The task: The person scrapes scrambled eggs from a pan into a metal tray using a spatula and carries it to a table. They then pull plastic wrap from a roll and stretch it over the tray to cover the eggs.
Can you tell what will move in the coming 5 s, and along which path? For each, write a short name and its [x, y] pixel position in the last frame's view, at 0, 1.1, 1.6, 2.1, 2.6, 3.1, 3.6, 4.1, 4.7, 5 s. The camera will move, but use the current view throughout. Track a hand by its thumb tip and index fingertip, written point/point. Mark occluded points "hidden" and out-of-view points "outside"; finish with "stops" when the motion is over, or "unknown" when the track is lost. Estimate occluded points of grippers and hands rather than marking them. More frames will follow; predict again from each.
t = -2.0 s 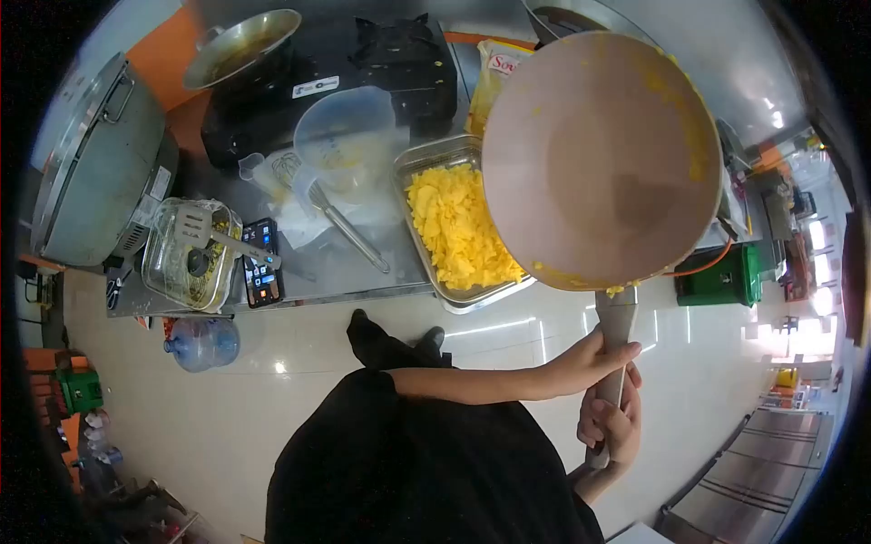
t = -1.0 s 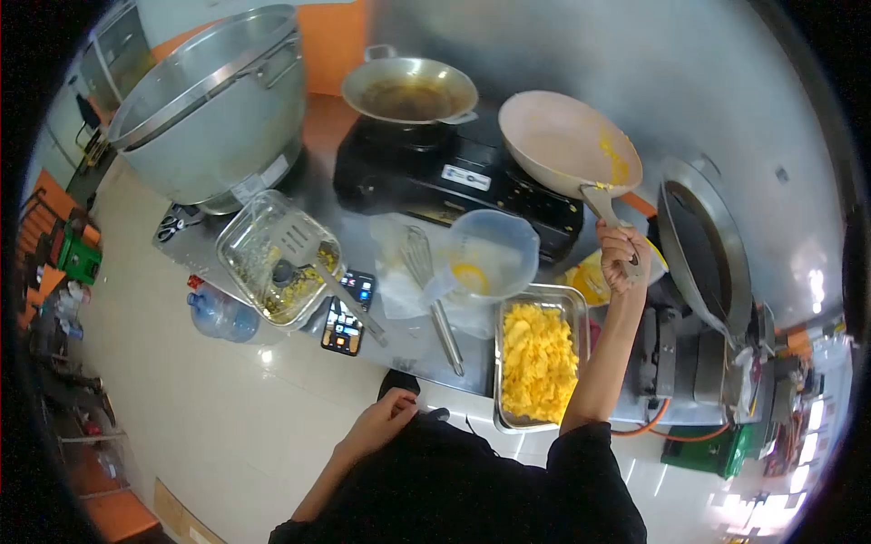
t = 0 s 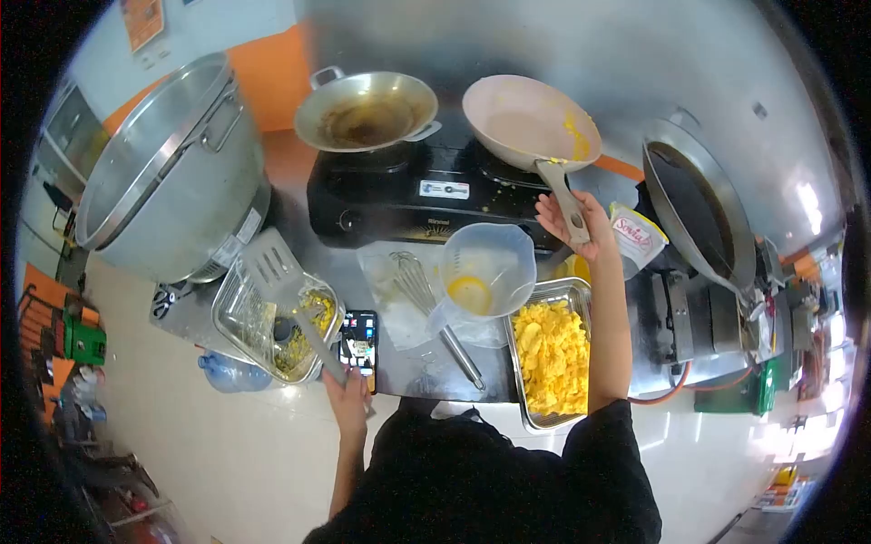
beige frying pan: [532, 124] [537, 110] [528, 105] [531, 109] [532, 113] [537, 121] stops
gray slotted spatula: [299, 313] [607, 142] [589, 123] [585, 94] [600, 131] [587, 119] [577, 146] [542, 134] stops
gray measuring scoop: [283, 329] [283, 329] [283, 329] [283, 329] [283, 329] [283, 329] [283, 329] [283, 329] [385, 341] [451, 345]
left hand: [356, 369]/[346, 365] [622, 184]/[614, 188] [582, 191]/[583, 204] [573, 193]/[577, 202] [564, 187]/[571, 196] [551, 191]/[559, 204] [545, 192]/[556, 202] [521, 215]/[519, 197] [301, 317]/[297, 306] [395, 365]/[406, 358]
right hand: [575, 190]/[552, 191] [605, 147]/[597, 143] [601, 125]/[600, 122] [602, 92]/[604, 93] [620, 122]/[623, 125] [617, 120]/[608, 115] [608, 141]/[602, 138] [633, 202]/[623, 180] [633, 402]/[639, 377] [591, 442]/[592, 433]

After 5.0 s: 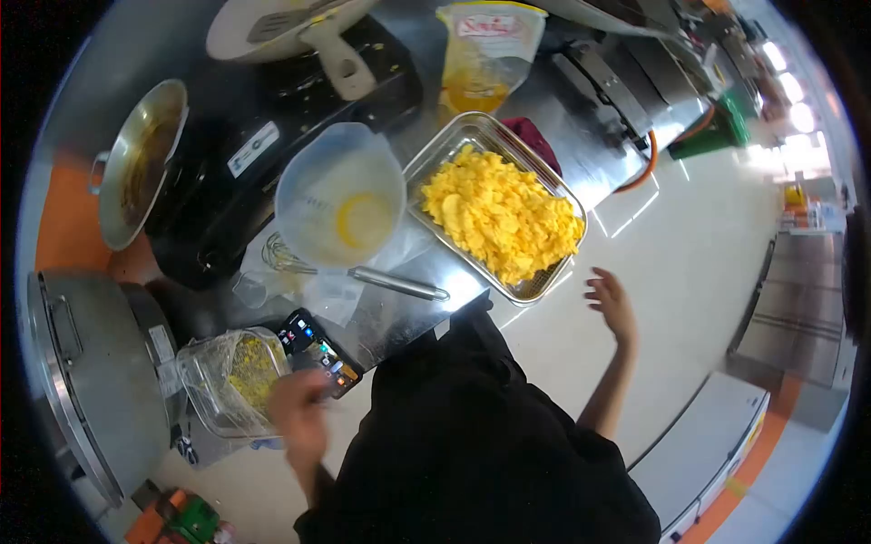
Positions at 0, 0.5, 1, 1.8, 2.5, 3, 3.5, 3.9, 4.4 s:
gray measuring scoop: [371, 296] [485, 212] [486, 220] [517, 202] [524, 252] [507, 222] [533, 247] [572, 212] [548, 267]
left hand: [320, 395]/[323, 379] [484, 222]/[494, 206] [490, 230]/[502, 212] [508, 246]/[518, 208] [504, 260]/[511, 224] [480, 249]/[464, 210] [453, 250]/[423, 221] [455, 247]/[448, 237] [452, 220]/[417, 201]
right hand: [598, 283]/[594, 270] [546, 276]/[555, 276] [566, 263]/[586, 242] [528, 262]/[535, 224] [534, 308]/[540, 275] [528, 287]/[531, 252] [543, 303]/[548, 270] [586, 269]/[590, 235] [587, 300]/[575, 278]

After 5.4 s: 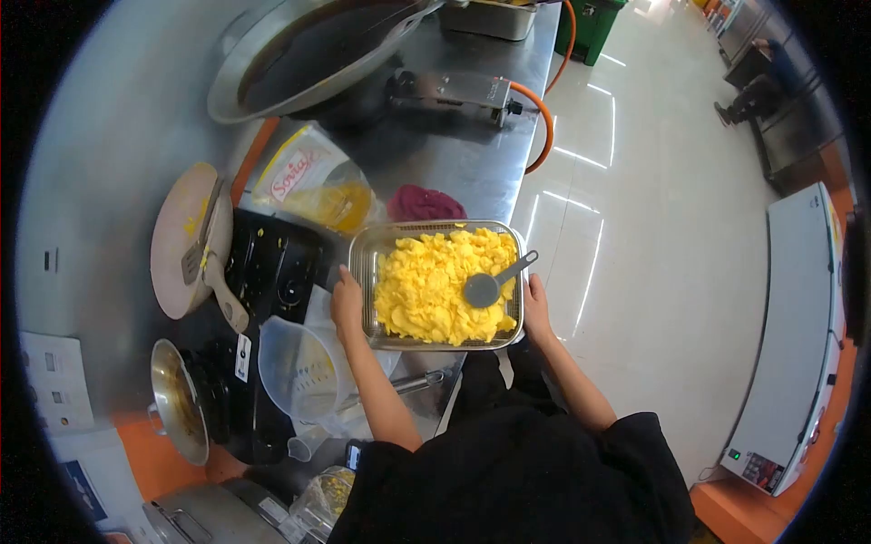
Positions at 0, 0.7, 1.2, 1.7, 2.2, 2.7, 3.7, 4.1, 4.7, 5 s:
gray measuring scoop: [483, 290] [483, 290] [483, 290] [483, 290] [483, 290] [483, 290] [448, 312] [429, 277] [429, 222] [429, 222]
metal tray of scrambled eggs: [438, 286] [426, 275] [417, 271] stops
left hand: [345, 267]/[347, 283] [356, 228]/[374, 236] [365, 205]/[381, 215] [398, 198]/[404, 213] [377, 204]/[386, 218] [364, 196]/[380, 206] [365, 197]/[374, 201] [365, 200]/[370, 200] [357, 153]/[362, 151] [368, 196]/[366, 193]
right hand: [522, 279]/[521, 290] [489, 305]/[485, 310] [470, 323]/[463, 324] [438, 359]/[434, 343] [460, 341]/[450, 337] [448, 345]/[442, 339] [471, 324]/[479, 324] [439, 316]/[445, 317] [439, 285]/[455, 285] [402, 348]/[408, 350]

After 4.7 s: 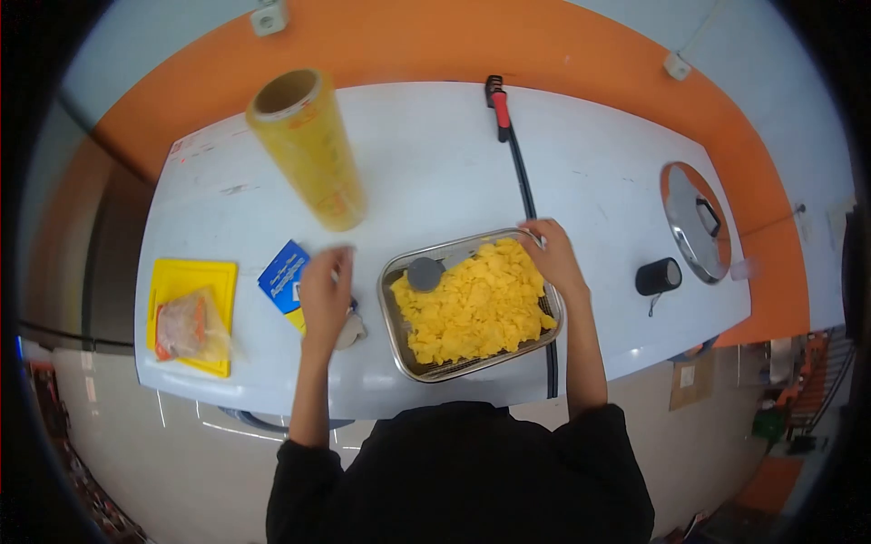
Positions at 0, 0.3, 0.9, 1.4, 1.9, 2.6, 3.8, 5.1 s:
yellow roll of plastic wrap: [310, 150] [310, 150] [310, 150] [314, 146] [310, 153] [299, 175] [345, 334] [372, 313]
left hand: [349, 259]/[349, 254] [387, 297]/[384, 295] [243, 148]/[240, 143] [285, 135]/[263, 109] [311, 186]/[297, 164] [294, 174]/[305, 171] [297, 325]/[329, 326] [198, 204]/[219, 189]
right hand: [523, 238]/[525, 227] [557, 319]/[560, 312] [478, 220]/[483, 218] [357, 215]/[364, 212] [359, 212]/[363, 211] [355, 215]/[358, 215] [331, 350]/[343, 366] [277, 267]/[284, 332]

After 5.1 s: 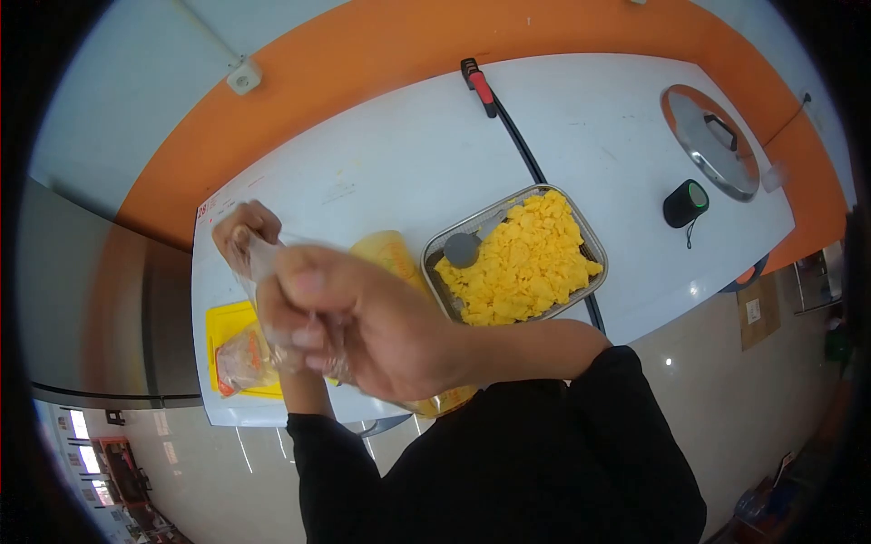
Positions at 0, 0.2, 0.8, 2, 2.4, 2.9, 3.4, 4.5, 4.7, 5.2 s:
metal tray of scrambled eggs: [516, 261] [516, 261] [516, 261] [516, 261] [516, 261] [527, 257] [526, 258] [535, 285] [541, 306] [565, 313]
yellow roll of plastic wrap: [397, 279] [397, 279] [397, 279] [397, 279] [397, 279] [397, 279] [397, 279] [397, 279] [397, 279] [438, 311]
left hand: [231, 238]/[247, 221] [206, 164]/[221, 152] unknown
right hand: [302, 257]/[319, 308] [501, 73]/[470, 129] [819, 120]/[821, 127] [701, 189]/[696, 191] [613, 237]/[606, 217] [605, 250]/[596, 236] [587, 235]/[575, 214] [598, 253]/[596, 232] [613, 288]/[609, 260] [641, 333]/[628, 308]

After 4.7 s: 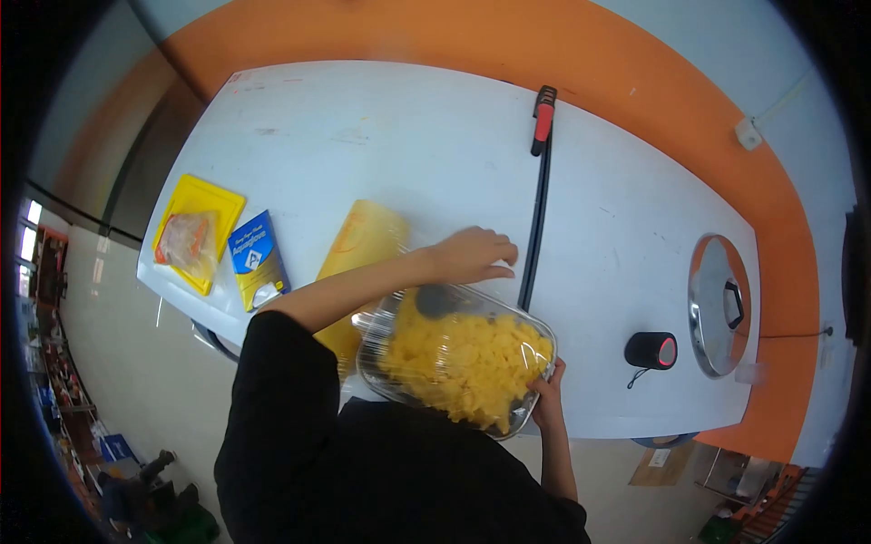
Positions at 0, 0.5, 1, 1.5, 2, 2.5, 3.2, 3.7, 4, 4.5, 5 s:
metal tray of scrambled eggs: [457, 358] [479, 372] [455, 392] [462, 389] [462, 380] [464, 377] [462, 385] [463, 382] [466, 379] [463, 380] [442, 376]
yellow roll of plastic wrap: [359, 265] [360, 306] [364, 313] [362, 305] stops
left hand: [508, 282]/[504, 271] [385, 358]/[386, 323] [401, 355]/[421, 332] [468, 328]/[463, 317] [483, 284]/[478, 278] [473, 293]/[468, 286] [479, 302]/[479, 287] [400, 415]/[405, 417] [382, 419]/[386, 428] [393, 417]/[429, 403] [381, 430]/[387, 414]
right hand: [530, 385]/[546, 357] [530, 437]/[534, 407] [511, 454]/[510, 427] [522, 449]/[521, 423] [548, 380]/[558, 363] [561, 353]/[560, 350] [485, 333]/[478, 321] [460, 310]/[462, 316] [457, 315]/[458, 315] [478, 337]/[463, 321] [469, 327]/[451, 302]

